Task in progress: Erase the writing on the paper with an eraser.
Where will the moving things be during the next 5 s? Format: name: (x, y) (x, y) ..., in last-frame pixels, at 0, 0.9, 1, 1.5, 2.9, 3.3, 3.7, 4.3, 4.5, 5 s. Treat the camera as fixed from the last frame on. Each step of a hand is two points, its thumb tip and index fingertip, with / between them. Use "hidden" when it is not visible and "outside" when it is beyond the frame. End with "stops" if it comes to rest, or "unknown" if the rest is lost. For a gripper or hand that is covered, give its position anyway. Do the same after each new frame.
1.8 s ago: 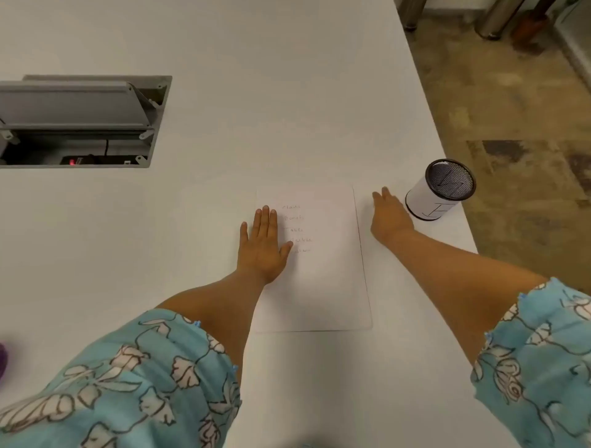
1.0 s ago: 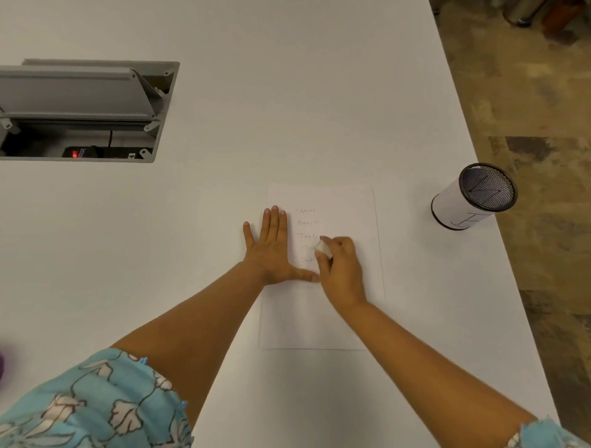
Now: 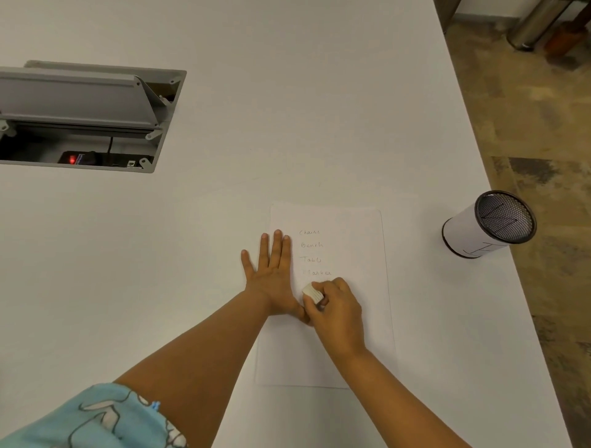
white eraser: (313, 293) (317, 295) (316, 290) (322, 278) (334, 268) (331, 262) (318, 262) (313, 276) (314, 272) (305, 247)
right hand: (304, 293)/(313, 284) (308, 294)/(317, 283) (308, 289)/(317, 279) (315, 276)/(322, 269) (329, 271)/(336, 269) (326, 265)/(332, 260) (312, 262)/(319, 255) (308, 278)/(315, 269) (307, 267)/(314, 258) (301, 245)/(308, 238)

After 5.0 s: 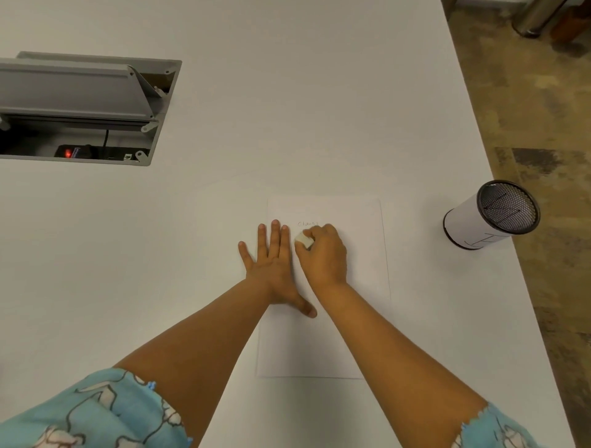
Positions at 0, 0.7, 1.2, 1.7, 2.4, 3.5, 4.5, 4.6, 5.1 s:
white eraser: (304, 239) (308, 253) (348, 247) (323, 262) (326, 268) (327, 239) (308, 271) (304, 258) (329, 249)
left hand: (318, 312)/(284, 224) (317, 312)/(283, 223) (317, 316)/(283, 225) (317, 313)/(281, 224) (315, 313)/(282, 224) (320, 311)/(281, 222) (299, 313)/(278, 222) stops
right hand: (300, 238)/(307, 230) (305, 252)/(312, 245) (346, 245)/(349, 244) (316, 255)/(323, 246) (319, 266)/(325, 260) (324, 239)/(331, 232) (298, 269)/(307, 258) (295, 257)/(304, 247) (319, 248)/(325, 246)

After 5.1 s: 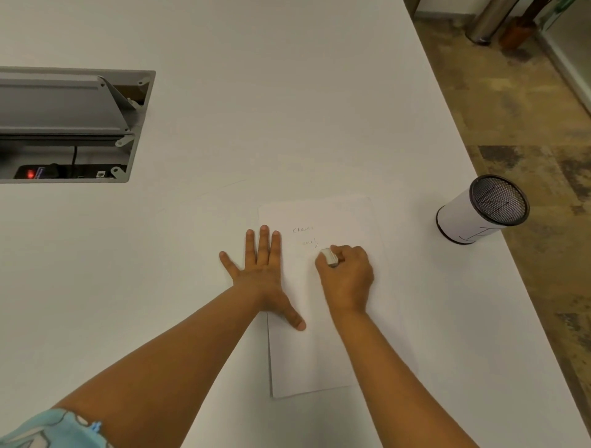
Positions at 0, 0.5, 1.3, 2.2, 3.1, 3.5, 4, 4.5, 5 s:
white eraser: (329, 256) (303, 267) (302, 257) (301, 249) (326, 239) (319, 246) (337, 233) (320, 239) (318, 238)
right hand: (319, 255)/(325, 253) (297, 264)/(305, 256) (296, 254)/(303, 247) (303, 245)/(310, 238) (319, 237)/(326, 233) (313, 244)/(320, 238) (333, 234)/(339, 230) (317, 238)/(323, 231) (318, 235)/(324, 228)

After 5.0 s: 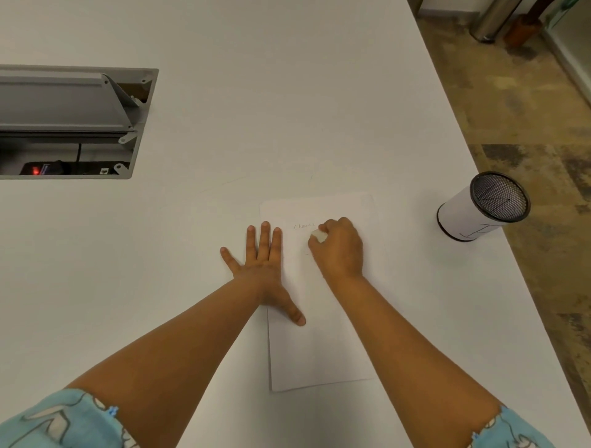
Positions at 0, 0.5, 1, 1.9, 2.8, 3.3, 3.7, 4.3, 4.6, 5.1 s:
white eraser: (319, 235) (307, 231) (324, 221) (304, 241) (303, 243) (309, 224) (315, 222) (320, 224) (326, 221) (319, 220)
left hand: (305, 324)/(275, 228) (305, 324)/(275, 228) (304, 322)/(275, 228) (299, 292)/(282, 208) (298, 297)/(284, 209) stops
right hand: (318, 232)/(324, 225) (302, 228)/(310, 220) (317, 222)/(324, 220) (297, 238)/(305, 228) (296, 235)/(303, 230) (305, 221)/(311, 217) (311, 220)/(317, 216) (315, 222)/(322, 218) (321, 220)/(325, 218) (314, 219)/(320, 216)

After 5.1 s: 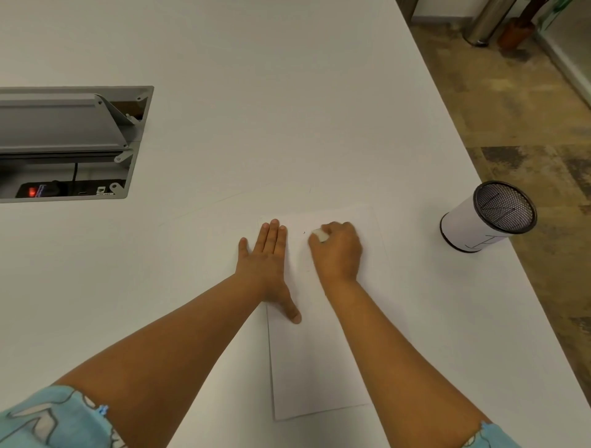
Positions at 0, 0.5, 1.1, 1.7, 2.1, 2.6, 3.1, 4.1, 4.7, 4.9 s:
white eraser: (319, 235) (327, 233) (318, 256) (293, 266) (294, 283) (294, 259) (314, 290) (317, 258) (338, 243) (317, 258)
left hand: (299, 317)/(282, 224) (299, 317)/(281, 224) (300, 325)/(262, 234) (299, 333)/(263, 238) (297, 334)/(264, 240) stops
right hand: (314, 234)/(320, 230) (322, 231)/(329, 227) (312, 253)/(317, 247) (287, 262)/(292, 251) (286, 274)/(292, 263) (288, 256)/(295, 248) (311, 282)/(318, 272) (312, 259)/(317, 257) (335, 242)/(339, 240) (320, 254)/(324, 249)

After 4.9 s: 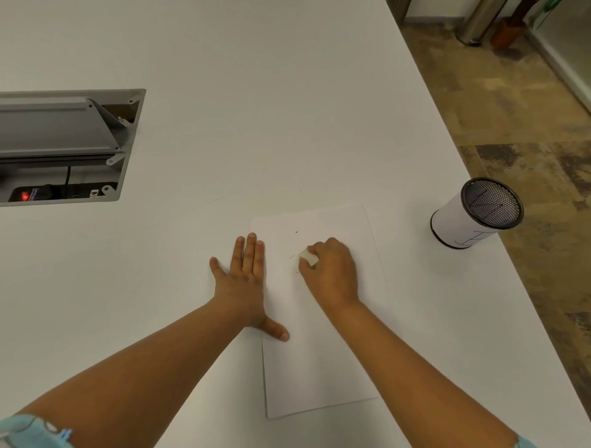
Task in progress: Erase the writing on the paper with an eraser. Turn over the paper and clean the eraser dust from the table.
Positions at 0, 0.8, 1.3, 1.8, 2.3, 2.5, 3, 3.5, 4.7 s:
white eraser: (308, 257) (307, 245) (291, 244) (323, 232) (369, 264) (368, 265) (368, 273) hidden (470, 367)
white sheet of paper: (325, 303) (325, 303) (325, 303) (325, 303) (325, 303) (325, 303) (325, 303) (325, 303) (407, 302)
left hand: (290, 336)/(256, 241) (291, 336)/(256, 241) (290, 336)/(256, 241) (289, 335)/(255, 241) (293, 335)/(256, 241) (307, 334)/(265, 249) (307, 352)/(284, 305) (294, 335)/(260, 298) (406, 328)/(413, 315)
right hand: (311, 252)/(316, 248) (300, 243)/(306, 239) (289, 243)/(295, 236) (318, 233)/(322, 232) (368, 255)/(357, 251) (361, 254)/(355, 260) (366, 262)/(355, 256) (434, 299)/(422, 297) (461, 357)/(450, 341)

